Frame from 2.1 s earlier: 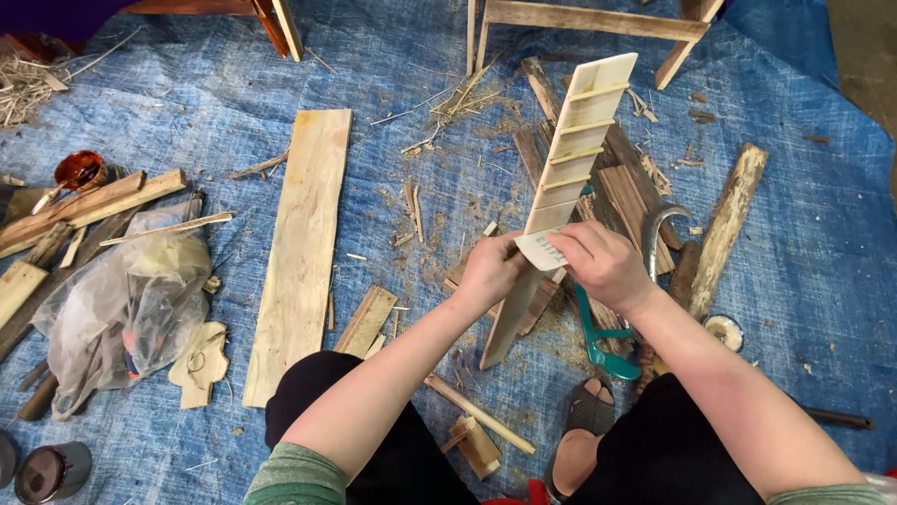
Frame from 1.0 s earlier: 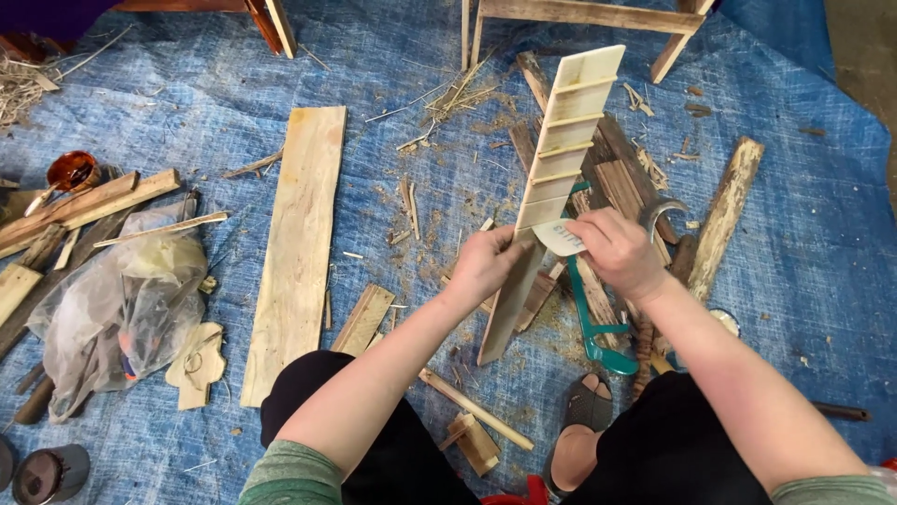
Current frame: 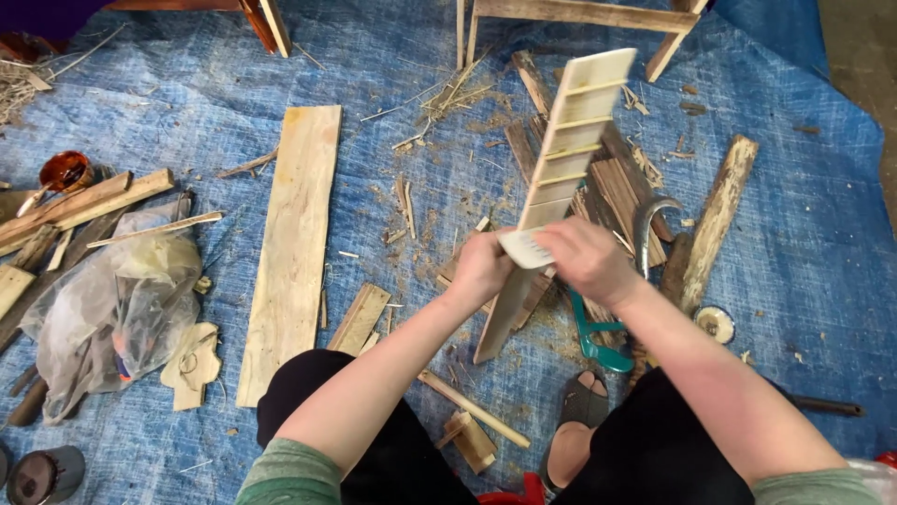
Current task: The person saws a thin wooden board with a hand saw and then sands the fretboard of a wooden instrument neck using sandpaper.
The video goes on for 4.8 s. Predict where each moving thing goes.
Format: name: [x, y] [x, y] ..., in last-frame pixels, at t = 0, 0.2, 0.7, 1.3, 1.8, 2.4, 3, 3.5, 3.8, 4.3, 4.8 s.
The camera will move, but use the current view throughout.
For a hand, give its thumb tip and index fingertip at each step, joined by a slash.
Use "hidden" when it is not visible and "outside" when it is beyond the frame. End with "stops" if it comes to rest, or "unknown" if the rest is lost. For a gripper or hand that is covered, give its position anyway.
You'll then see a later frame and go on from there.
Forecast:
piece of sandpaper: [526, 248] [523, 250] [514, 253] [520, 252] [521, 251] [533, 245] [528, 248] [507, 250] [541, 244] [528, 250] [515, 249]
left hand: [519, 251]/[523, 244] [518, 255]/[523, 242] [517, 259]/[519, 244] [518, 260]/[516, 258] [518, 259]/[520, 249] [524, 257]/[515, 265] stops
right hand: [540, 243]/[541, 232] [535, 241]/[534, 233] [528, 246]/[526, 237] [539, 244]/[529, 234] [538, 244]/[533, 234] [546, 238]/[544, 227] [544, 236]/[541, 229] [528, 243]/[521, 236] [552, 242]/[549, 225] [542, 242]/[542, 230] [534, 245]/[529, 233]

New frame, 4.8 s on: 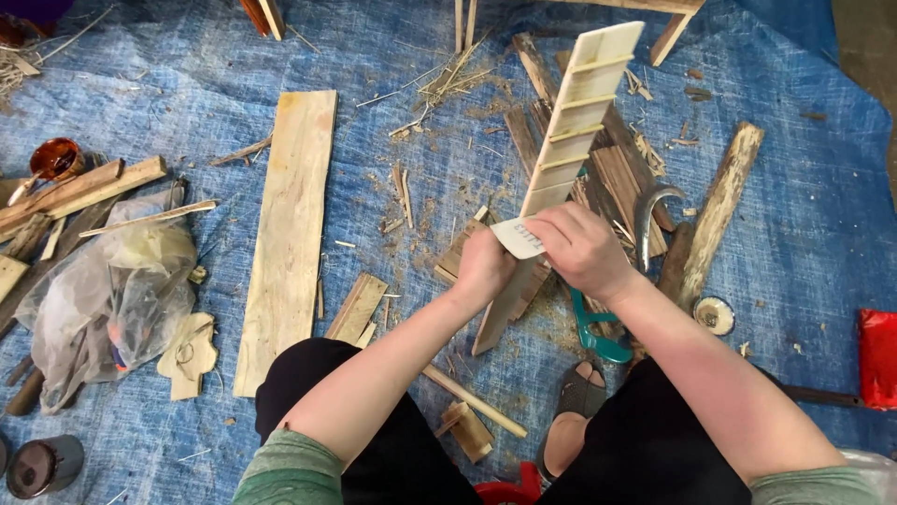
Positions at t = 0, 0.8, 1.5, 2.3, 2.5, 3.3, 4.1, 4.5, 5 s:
wooden fretboard with frets: [551, 184] [548, 184] [557, 189] [563, 189] [544, 192] [538, 192] [535, 190] [534, 187] [532, 194]
piece of sandpaper: [517, 237] [536, 234] [551, 219] [537, 224] [574, 205] [554, 224] [547, 227] [547, 224] [877, 477]
left hand: [517, 248]/[512, 252] [523, 250]/[519, 251] [529, 256]/[527, 256] [532, 251]/[524, 258] [527, 246]/[522, 256] [522, 249]/[517, 254] [520, 246]/[509, 256] [516, 244]/[510, 250] [521, 226]/[516, 243]
right hand: [537, 233]/[532, 221] [559, 225]/[546, 218] [567, 211]/[564, 201] [555, 218]/[547, 207] [588, 208]/[584, 197] [571, 220]/[566, 215] [558, 220]/[556, 213] [565, 213]/[556, 208] [788, 496]/[781, 501]

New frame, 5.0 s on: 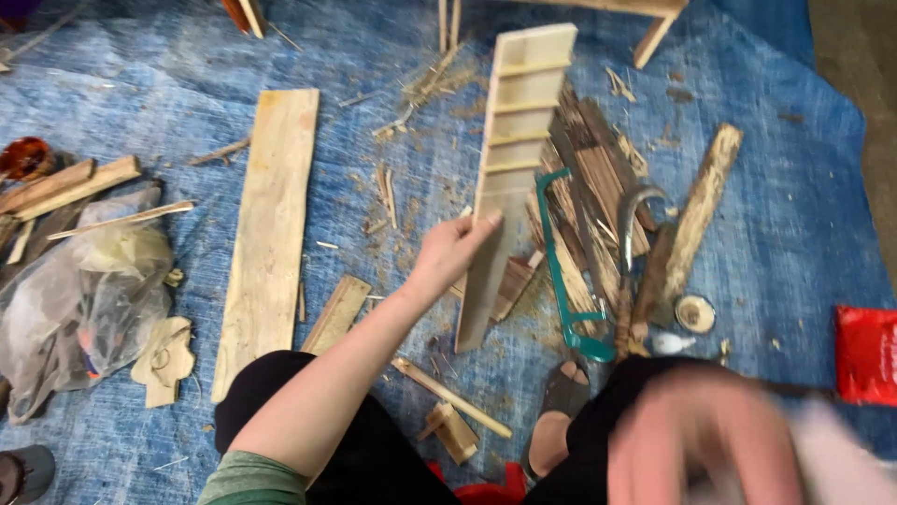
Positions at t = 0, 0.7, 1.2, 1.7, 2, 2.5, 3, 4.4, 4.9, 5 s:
wooden fretboard with frets: [506, 187] [494, 183] [520, 175] [525, 178] [530, 173] [538, 176] stops
piece of sandpaper: [838, 449] [602, 262] [520, 198] [515, 205] [507, 201] [505, 204] [511, 205] [516, 205] [523, 210] [513, 211]
left hand: [496, 218]/[493, 237] [488, 217]/[487, 231] [499, 230]/[502, 227] [504, 237]/[500, 235] [507, 231]/[501, 231] [511, 234]/[502, 235] [512, 233]/[501, 236] [510, 237]/[501, 238] stops
right hand: [757, 473]/[750, 478] [631, 276]/[624, 314] [543, 205]/[531, 191] [538, 198]/[529, 192] [530, 197]/[522, 190] [530, 200]/[522, 193] [539, 198]/[527, 191] [537, 202]/[533, 194] [550, 197]/[543, 184] [542, 199]/[533, 187]

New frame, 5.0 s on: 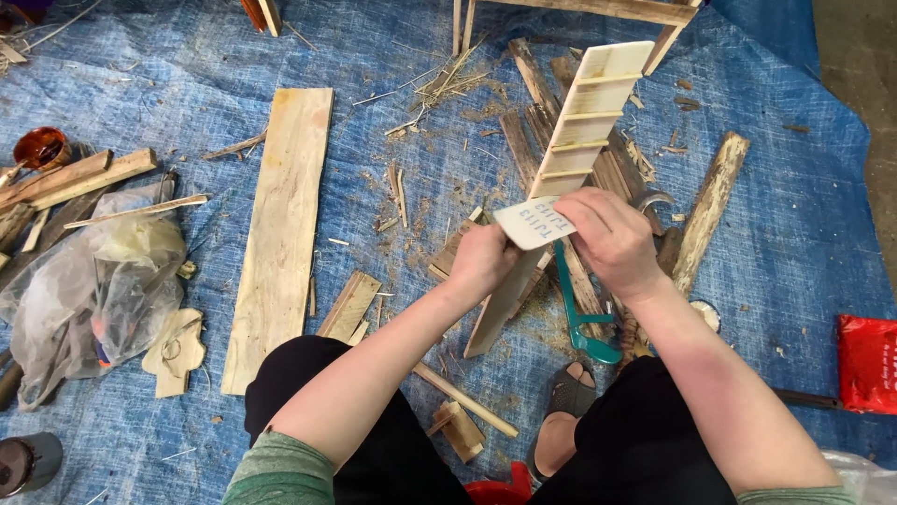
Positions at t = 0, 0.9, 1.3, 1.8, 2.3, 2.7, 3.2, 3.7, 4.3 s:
piece of sandpaper: [533, 222] [545, 223] [552, 217] [561, 219] [520, 241] [515, 245] stops
left hand: [520, 247]/[509, 251] [523, 246]/[512, 253] [524, 242]/[512, 251] [519, 244]/[514, 244] [511, 250]/[519, 234] stops
right hand: [562, 211]/[554, 200] [577, 208]/[572, 199] [575, 206]/[575, 199] [584, 213]/[580, 206] [546, 229]/[547, 224] [551, 226]/[544, 226] [553, 230]/[544, 223] [540, 233]/[537, 228] [544, 226]/[540, 223]

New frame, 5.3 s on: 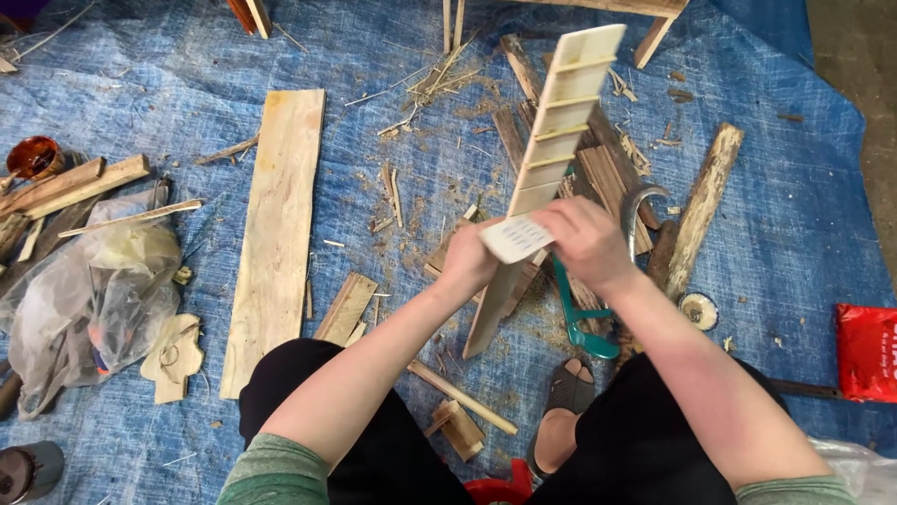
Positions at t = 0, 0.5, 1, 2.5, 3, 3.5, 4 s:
right hand: [542, 220]/[537, 214] [533, 241]/[534, 232] [540, 231]/[539, 225] [550, 228]/[539, 219] stops

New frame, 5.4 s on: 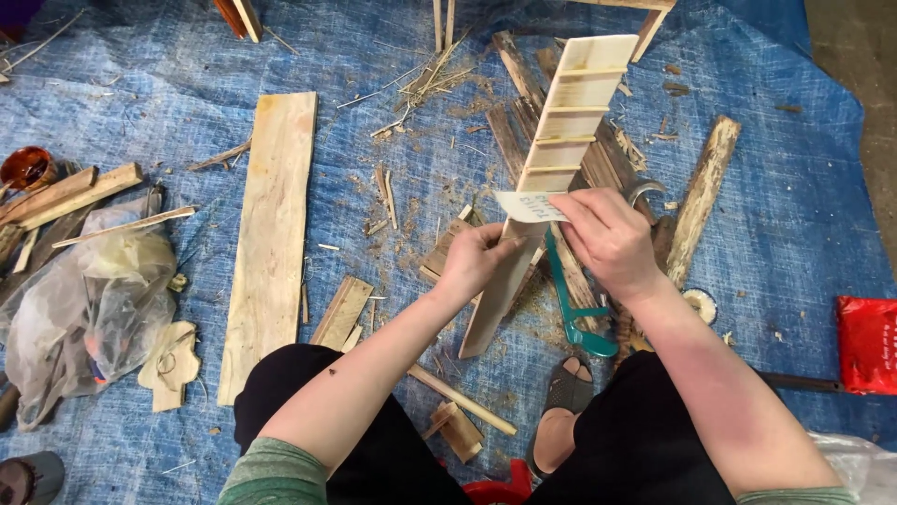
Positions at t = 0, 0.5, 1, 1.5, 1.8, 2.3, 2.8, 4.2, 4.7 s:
wooden fretboard with frets: [544, 184] [534, 183] [532, 181] [527, 185] [561, 195] [543, 183] [545, 182] [545, 182] [533, 184]
piece of sandpaper: [531, 206] [546, 203] [546, 200] [574, 192] [407, 450] [532, 205] [533, 201] [528, 199] [514, 230]
left hand: [518, 248]/[520, 241] [516, 245]/[516, 238] [515, 243]/[515, 236] [517, 239]/[516, 232] [532, 239]/[534, 224] [525, 237]/[522, 239] [528, 238]/[523, 242] [525, 240]/[522, 238] [510, 241]/[508, 228]
right hand: [561, 214]/[554, 196] [577, 207]/[570, 192] [576, 205]/[567, 192] [574, 206]/[575, 206] [450, 394]/[434, 392] [569, 216]/[558, 198] [569, 206]/[563, 194] [566, 203]/[559, 196] [553, 229]/[549, 223]

